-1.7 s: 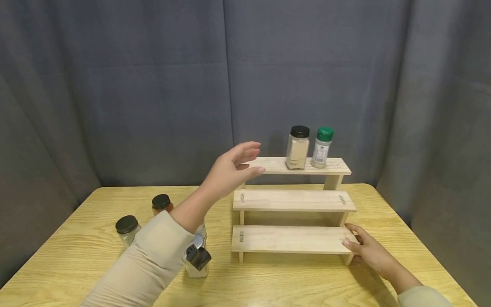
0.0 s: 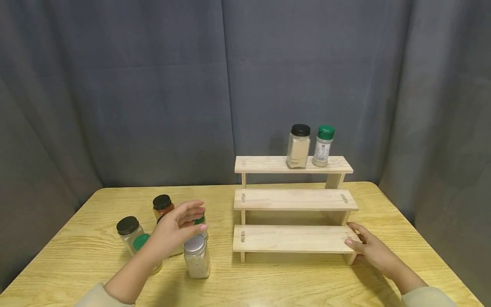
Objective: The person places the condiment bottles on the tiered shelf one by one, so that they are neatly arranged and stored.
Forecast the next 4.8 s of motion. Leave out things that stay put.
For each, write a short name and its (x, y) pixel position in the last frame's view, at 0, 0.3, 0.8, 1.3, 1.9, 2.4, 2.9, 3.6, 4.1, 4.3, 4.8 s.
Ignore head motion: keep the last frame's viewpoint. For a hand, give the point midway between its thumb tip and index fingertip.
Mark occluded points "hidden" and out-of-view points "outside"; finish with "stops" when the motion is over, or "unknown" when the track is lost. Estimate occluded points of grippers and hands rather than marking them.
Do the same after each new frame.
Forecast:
square glass spice jar with silver lid: (197, 257) (197, 257) (197, 257) (197, 256) (197, 257) (197, 256) (197, 256) (198, 256) (198, 254) (197, 250) (198, 239)
left hand: (210, 210) (207, 219) (204, 229) (206, 236) (206, 237) (204, 239) (203, 243) (205, 245) (204, 242) (204, 239) (204, 228)

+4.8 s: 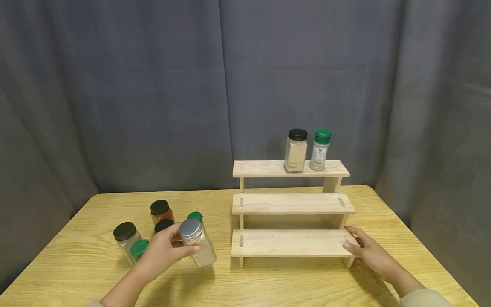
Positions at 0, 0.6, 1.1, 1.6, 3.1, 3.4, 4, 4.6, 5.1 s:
square glass spice jar with silver lid: (197, 243) (201, 232) (208, 226) (224, 213) (241, 182) (244, 176) (252, 163) (260, 151) (261, 150)
left hand: (202, 232) (205, 221) (211, 215) (227, 201) (241, 173) (244, 167) (251, 153) (260, 141) (261, 141)

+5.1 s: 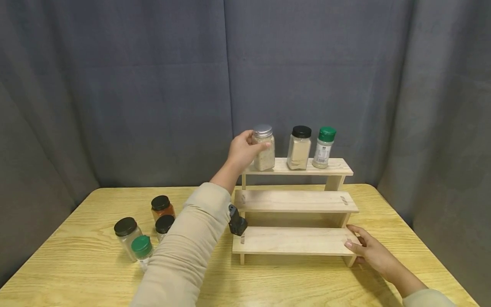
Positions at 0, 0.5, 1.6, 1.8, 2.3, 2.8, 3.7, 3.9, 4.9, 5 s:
left hand: (264, 138) (265, 140) (265, 138) (264, 138) (257, 140) (251, 160) (240, 192) (235, 198) (183, 221) (177, 224)

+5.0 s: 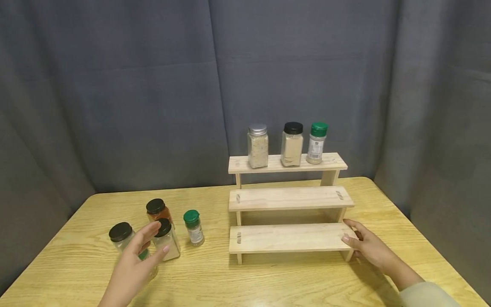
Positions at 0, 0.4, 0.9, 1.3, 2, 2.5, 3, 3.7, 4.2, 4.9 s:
green-capped bottle of yellowish spice: (145, 258) (145, 258) (145, 258) (142, 260) (143, 260) (140, 255) (141, 250) (161, 241) (182, 231) (200, 221)
left hand: (171, 226) (152, 236) (144, 240) (149, 242) (152, 246) (151, 239) (149, 235) (166, 224) (186, 216) (203, 208)

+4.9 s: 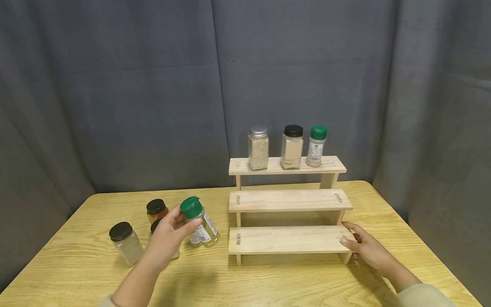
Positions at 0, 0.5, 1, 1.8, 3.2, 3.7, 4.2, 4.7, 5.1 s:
green-capped bottle of yellowish spice: (200, 222) (221, 216) (242, 216) (266, 206) (302, 184) (316, 181) (323, 181) (329, 184) (332, 183)
left hand: (203, 208) (223, 205) (244, 203) (266, 193) (303, 172) (316, 170) (323, 173) (328, 175) (331, 175)

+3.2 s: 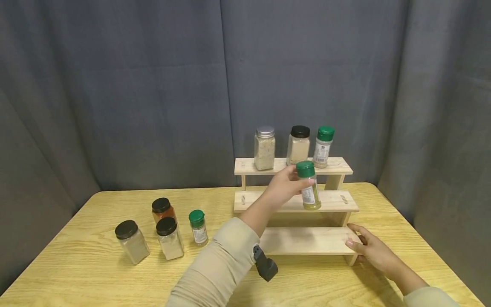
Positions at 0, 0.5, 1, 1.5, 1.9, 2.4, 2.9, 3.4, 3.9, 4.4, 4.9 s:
green-capped bottle of yellowish spice: (308, 185) (323, 182) (329, 183) (335, 185) stops
left hand: (309, 173) (323, 171) (330, 174) (334, 176) (337, 176) (332, 176) (321, 183) (312, 189) (300, 195) (284, 201) (264, 206)

